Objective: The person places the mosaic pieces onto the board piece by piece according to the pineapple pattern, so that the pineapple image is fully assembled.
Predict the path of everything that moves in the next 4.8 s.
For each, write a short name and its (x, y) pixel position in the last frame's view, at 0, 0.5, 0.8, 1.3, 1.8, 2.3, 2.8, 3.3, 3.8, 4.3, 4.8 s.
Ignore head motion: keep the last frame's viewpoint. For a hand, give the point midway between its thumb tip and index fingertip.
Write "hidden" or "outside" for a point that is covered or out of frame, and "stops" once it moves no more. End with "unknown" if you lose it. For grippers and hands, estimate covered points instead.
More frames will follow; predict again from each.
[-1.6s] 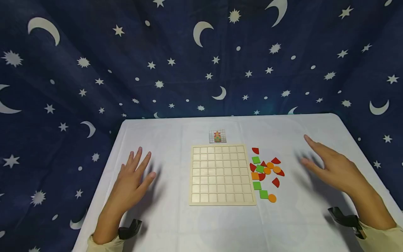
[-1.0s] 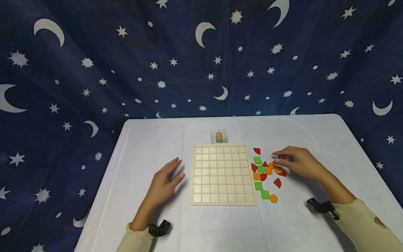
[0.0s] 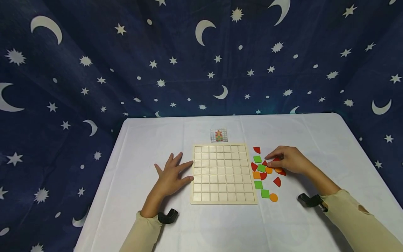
small red triangle piece: (264, 163) (265, 163) (265, 164) (260, 158) (245, 151) (227, 150) (220, 154) stops
right hand: (269, 163) (268, 164) (268, 165) (263, 158) (246, 149) (229, 149) (222, 153) (222, 155) (221, 155) (222, 155) (224, 151)

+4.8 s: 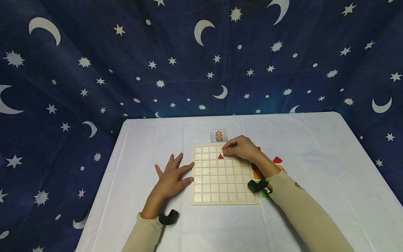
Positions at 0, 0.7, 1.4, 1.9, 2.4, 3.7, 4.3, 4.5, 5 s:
orange square piece: (257, 175) (257, 175) (258, 175) (259, 174) (258, 171) (226, 161) (221, 162) stops
right hand: (224, 151) (252, 162) (259, 176) (260, 176) (260, 174) (228, 159) (224, 162) stops

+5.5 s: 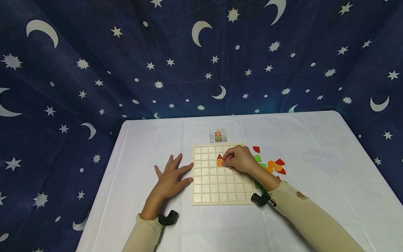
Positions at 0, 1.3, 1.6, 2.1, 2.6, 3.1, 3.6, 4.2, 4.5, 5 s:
red quarter-circle piece: (257, 149) (256, 149) (256, 149) (256, 149) (250, 149) (239, 155) (231, 160) (228, 162) stops
right hand: (224, 164) (258, 148) (259, 149) (259, 150) (250, 148) (239, 154) (233, 157) (231, 161) stops

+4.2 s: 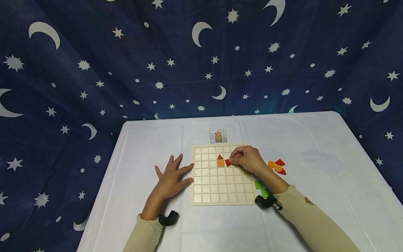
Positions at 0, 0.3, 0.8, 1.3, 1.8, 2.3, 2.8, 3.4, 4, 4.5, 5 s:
red quarter-circle piece: (254, 166) (254, 166) (254, 166) (254, 166) (254, 166) (254, 166) (254, 166) (254, 165) (233, 156) (218, 160) (213, 163)
right hand: (232, 161) (232, 162) (232, 162) (233, 163) (233, 162) (249, 156) (255, 166) (255, 165) (233, 155) (219, 159) (214, 162)

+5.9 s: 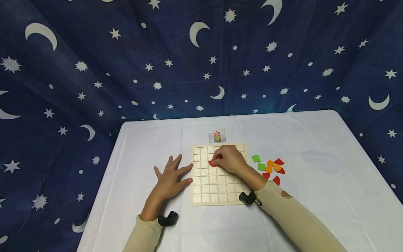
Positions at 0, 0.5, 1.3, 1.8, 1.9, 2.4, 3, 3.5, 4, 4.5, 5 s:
orange circle piece: (270, 163) (270, 163) (270, 163) (270, 163) (270, 163) (270, 163) (269, 165) (266, 164) (245, 159) (228, 165) (223, 168)
right hand: (213, 164) (213, 164) (228, 157) (257, 154) (262, 156) (274, 165) (272, 167) (267, 165) (245, 159) (229, 165) (224, 169)

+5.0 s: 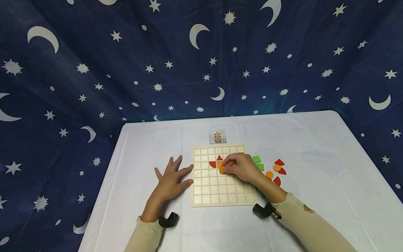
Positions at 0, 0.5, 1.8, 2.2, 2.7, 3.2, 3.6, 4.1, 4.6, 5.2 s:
red quarter-circle piece: (280, 162) (280, 162) (280, 162) (280, 162) (279, 162) (279, 162) (280, 162) (263, 157) (240, 162) (229, 170)
right hand: (224, 170) (223, 172) (225, 173) (232, 168) (265, 159) (283, 162) (283, 164) (261, 158) (240, 161) (230, 170)

